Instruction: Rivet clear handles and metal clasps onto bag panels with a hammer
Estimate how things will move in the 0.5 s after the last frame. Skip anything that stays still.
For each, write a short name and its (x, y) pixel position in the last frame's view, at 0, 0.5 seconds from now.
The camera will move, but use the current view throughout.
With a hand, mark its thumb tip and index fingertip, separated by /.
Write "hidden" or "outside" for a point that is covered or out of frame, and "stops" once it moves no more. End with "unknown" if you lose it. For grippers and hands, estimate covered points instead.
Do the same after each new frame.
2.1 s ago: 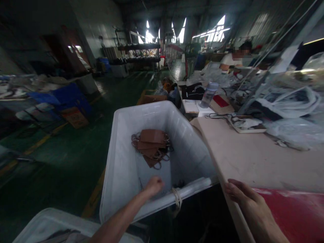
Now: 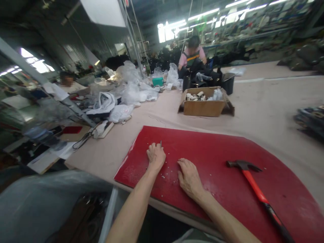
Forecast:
left hand: (161, 148)/(159, 146) (149, 152)/(147, 145)
right hand: (181, 171)/(177, 163) (183, 169)/(180, 156)

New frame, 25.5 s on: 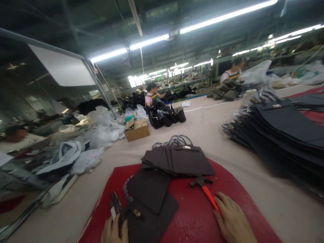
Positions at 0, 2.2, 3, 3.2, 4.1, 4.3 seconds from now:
silver pronged punch: (113, 213) (110, 208) (146, 213) (142, 215) outside outside
red-handled claw hammer: (211, 198) (221, 202) (227, 205) stops
dark brown bag panel with handle and clasp: (191, 161) (191, 161) (188, 162) (188, 161) (183, 231) (176, 224)
right hand: (218, 208)/(214, 197) (226, 209)/(225, 205) (190, 157)/(189, 151) (182, 152)/(183, 149) (166, 210)/(160, 211) (178, 211)/(173, 211)

